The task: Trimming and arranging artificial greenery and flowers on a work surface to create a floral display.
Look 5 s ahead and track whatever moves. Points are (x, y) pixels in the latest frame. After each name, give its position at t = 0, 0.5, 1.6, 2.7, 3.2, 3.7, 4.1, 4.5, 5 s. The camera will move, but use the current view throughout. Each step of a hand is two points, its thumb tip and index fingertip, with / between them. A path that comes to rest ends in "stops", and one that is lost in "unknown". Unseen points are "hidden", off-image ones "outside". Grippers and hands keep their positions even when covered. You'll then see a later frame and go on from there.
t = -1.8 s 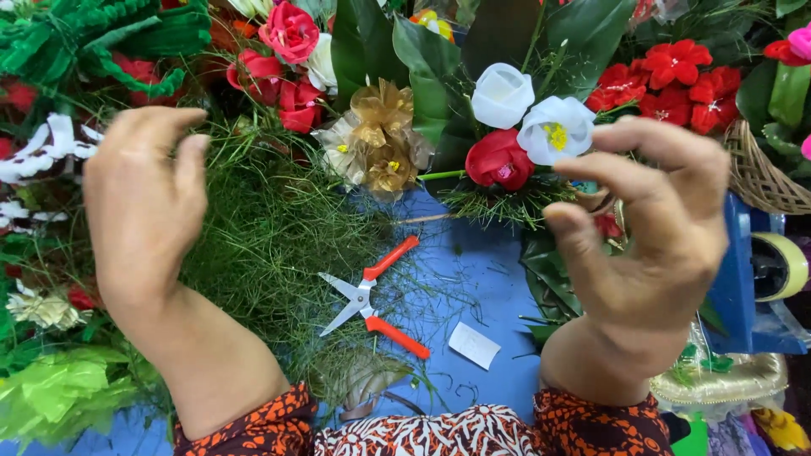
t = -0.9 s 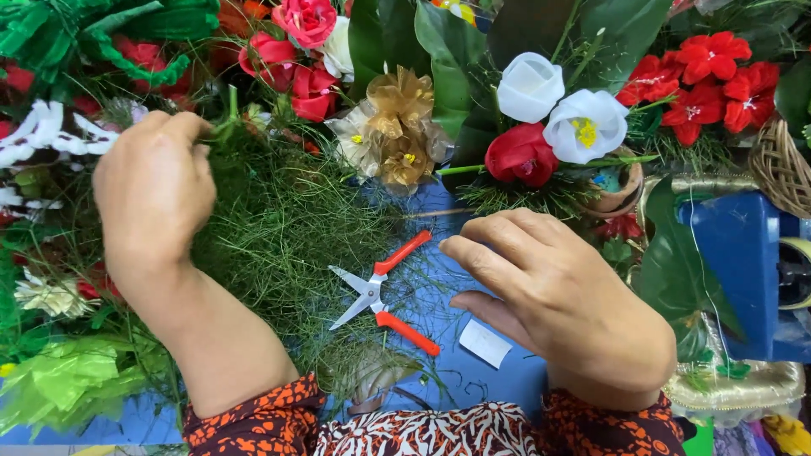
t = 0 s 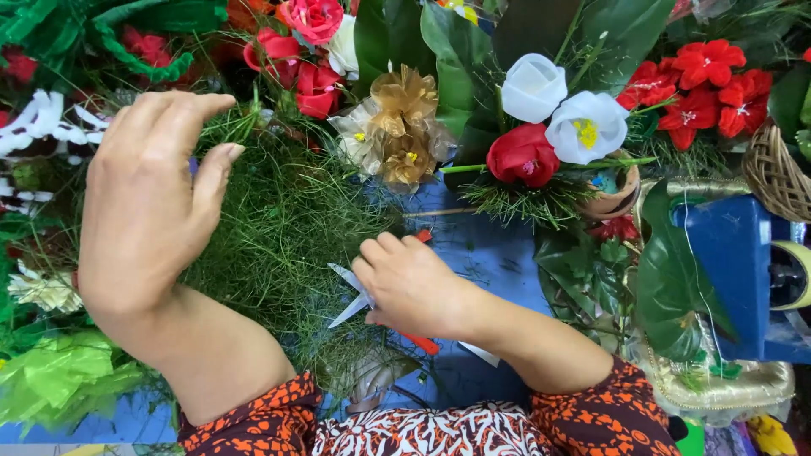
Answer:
orange-handled snips: (373, 294) (386, 291) hidden (485, 245) stops
bunch of wispy green sprigs: hidden hidden (352, 211) (350, 212) (334, 207) (203, 223) (241, 219) (283, 221) (313, 213)
left hand: (228, 145)/(222, 100) (265, 166)/(256, 114) (335, 171)/(327, 181) (345, 254)/(340, 152) (240, 169)/(265, 143) (78, 137)/(127, 108) (190, 154)/(224, 131) (236, 172)/(252, 136) (243, 209)/(261, 185)
right hand: (370, 323)/(370, 274) (378, 305)/(374, 271) (423, 254)/(430, 234) (387, 217)/(365, 196) (396, 223)/(373, 204) (332, 275)/(322, 236) (326, 284)/(320, 228) (353, 285)/(330, 220) (388, 279)/(358, 197)

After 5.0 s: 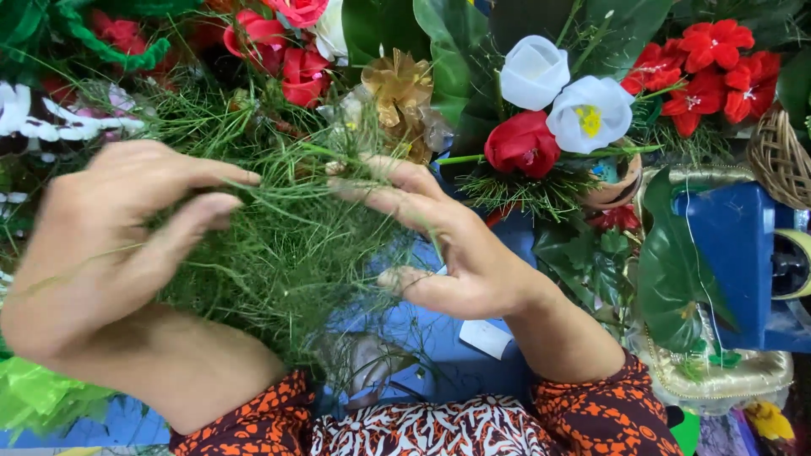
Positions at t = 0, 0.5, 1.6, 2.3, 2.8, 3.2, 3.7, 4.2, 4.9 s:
bunch of wispy green sprigs: (298, 209) (274, 217) (287, 248) (291, 231) (299, 213) (309, 209) (323, 208) (343, 206) (351, 201)
left hand: (223, 205)/(243, 179) (132, 285)/(202, 204) (206, 253)/(230, 245) (254, 217)/(304, 181) (239, 197)/(250, 150) (274, 205)/(276, 139) (313, 196)/(319, 137) (349, 195)/(344, 147) (359, 188)/(358, 134)
right hand: (379, 278)/(345, 191) (365, 287)/(335, 209) (367, 319)/(321, 242) (372, 301)/(326, 229) (383, 282)/(343, 209) (375, 274)/(339, 200) (363, 261)/(339, 193) (360, 252)/(352, 193) (358, 257)/(351, 191)

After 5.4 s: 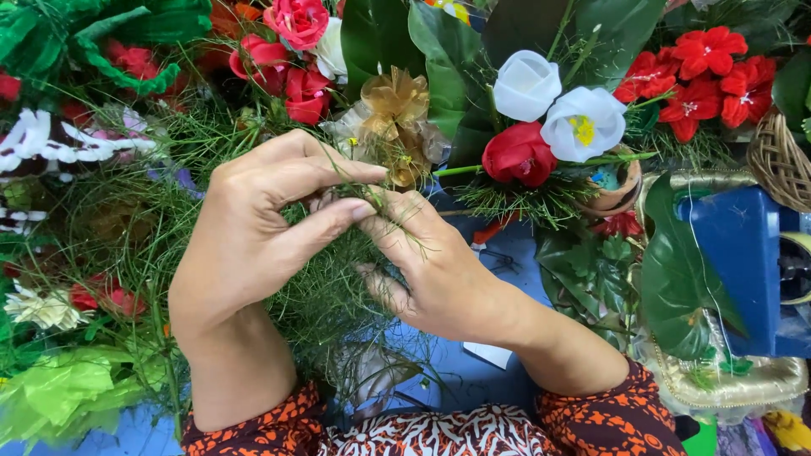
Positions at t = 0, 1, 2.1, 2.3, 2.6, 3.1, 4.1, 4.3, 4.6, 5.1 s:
bunch of wispy green sprigs: (355, 225) (343, 236) (367, 265) (367, 265) (366, 248) (369, 250) (386, 257) (387, 258) (376, 246) (308, 209)
left hand: (365, 201)/(369, 197) (316, 190)/(324, 198) (387, 243)/(357, 255) (391, 237)/(386, 235) (349, 213)/(370, 206) (371, 223)/(374, 189) (404, 234)/(410, 196) (412, 239)/(413, 231) (388, 220)/(373, 237) (288, 167)/(313, 182)
right hand: (358, 266)/(351, 209) (444, 282)/(417, 215) (379, 229)/(367, 208) (387, 224)/(381, 220) (388, 211)/(387, 213) (383, 213)/(381, 209) (396, 216)/(396, 210) (408, 214)/(407, 206) (420, 205)/(397, 163) (359, 227)/(364, 228)

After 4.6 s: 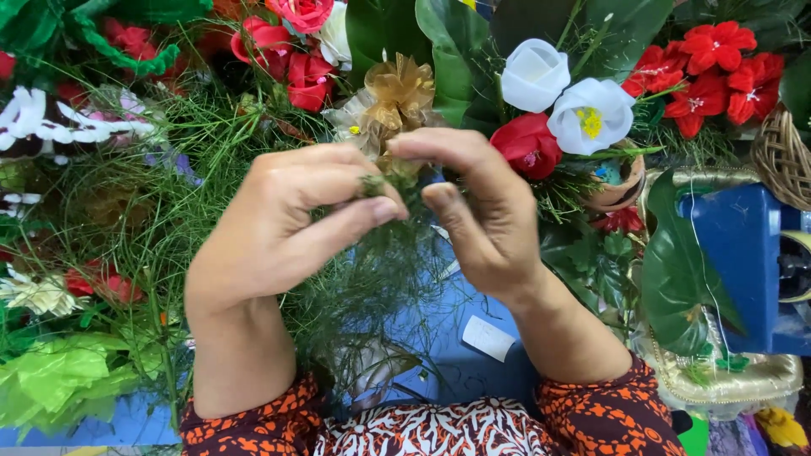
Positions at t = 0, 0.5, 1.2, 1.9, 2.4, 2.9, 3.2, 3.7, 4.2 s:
orange-handled snips: (454, 263) (454, 263) (454, 263) (454, 263) (454, 263) (454, 263) (454, 263) (471, 253) (484, 259)
bunch of wispy green sprigs: (384, 234) (314, 195) (274, 165) (394, 221) (385, 221) (359, 219) (292, 182) (228, 172) (222, 171)
left hand: (398, 207)/(380, 225) (296, 150)/(321, 167) (228, 107)/(262, 132) (398, 187)/(336, 216) (394, 191)/(389, 217) (370, 178)/(354, 207) (275, 136)/(298, 137) (212, 112)/(233, 116) (214, 122)/(235, 124)
right hand: (431, 193)/(407, 150) (364, 216)/(369, 217) (411, 200)/(403, 174) (415, 181)/(438, 151) (419, 181)/(436, 157) (421, 175)/(421, 147) (406, 213)/(396, 178) (468, 288)/(486, 250) (496, 287)/(491, 225)

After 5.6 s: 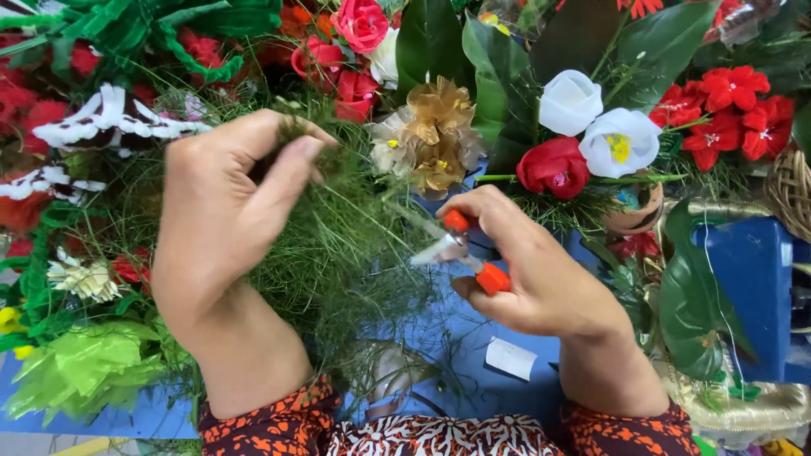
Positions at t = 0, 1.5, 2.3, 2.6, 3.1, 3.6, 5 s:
orange-handled snips: (456, 247) (470, 222) (472, 225) (477, 224) (480, 232) (450, 233) (430, 240)
bunch of wispy green sprigs: (336, 184) (397, 215) (392, 241) (392, 242) (336, 170) (345, 180) (383, 218)
left hand: (314, 142)/(327, 151) (406, 205)/(408, 220) (403, 223)/(382, 244) (404, 222)/(406, 236) (314, 135)/(327, 130) (342, 133)/(348, 132) (383, 178)/(394, 184)
right hand: (457, 280)/(446, 221) (456, 261)/(468, 242) (457, 261)/(469, 230) (455, 248)/(479, 236) (460, 268)/(471, 233) (439, 265)/(472, 232) (422, 260)/(451, 243)

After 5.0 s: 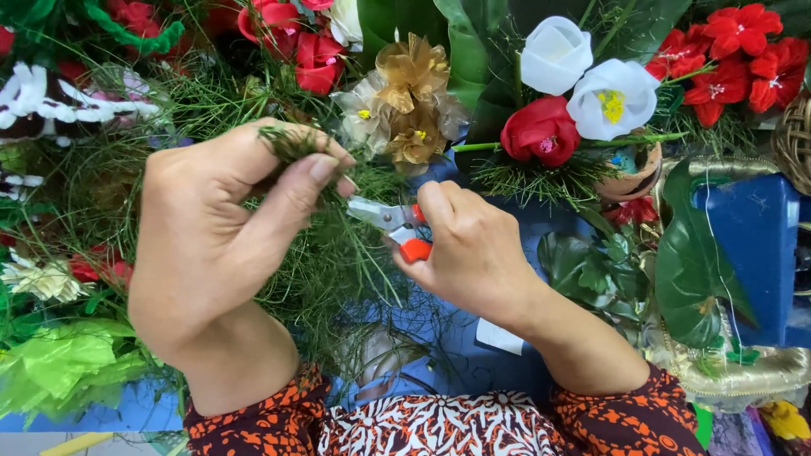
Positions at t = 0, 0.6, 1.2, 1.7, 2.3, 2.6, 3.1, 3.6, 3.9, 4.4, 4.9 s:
orange-handled snips: (400, 220) (414, 219) (411, 218) (408, 225) (430, 217) (417, 214) (417, 221) (396, 262) (400, 231) (405, 214) (399, 214)
bunch of wispy green sprigs: (332, 203) (278, 159) (296, 170) (319, 183) (268, 170) (327, 202) (300, 164) (202, 65) (190, 63) (293, 121) (242, 105)
left hand: (327, 156)/(343, 162) (256, 110)/(273, 113) (281, 124)/(297, 122) (311, 136)/(328, 135) (247, 118)/(270, 124) (321, 161)/(346, 164) (291, 123)/(312, 128) (160, 22)/(172, 29) (142, 16)/(157, 24) (275, 85)/(295, 83) (212, 64)/(226, 63)
right hand: (400, 241)/(428, 221) (407, 249)/(443, 218) (419, 240)/(441, 220) (401, 259)/(433, 223) (416, 238)/(464, 212) (408, 246)/(450, 206) (406, 249)/(449, 226) (393, 296)/(421, 255) (388, 274)/(411, 248) (402, 230)/(378, 248) (386, 254)/(402, 246)

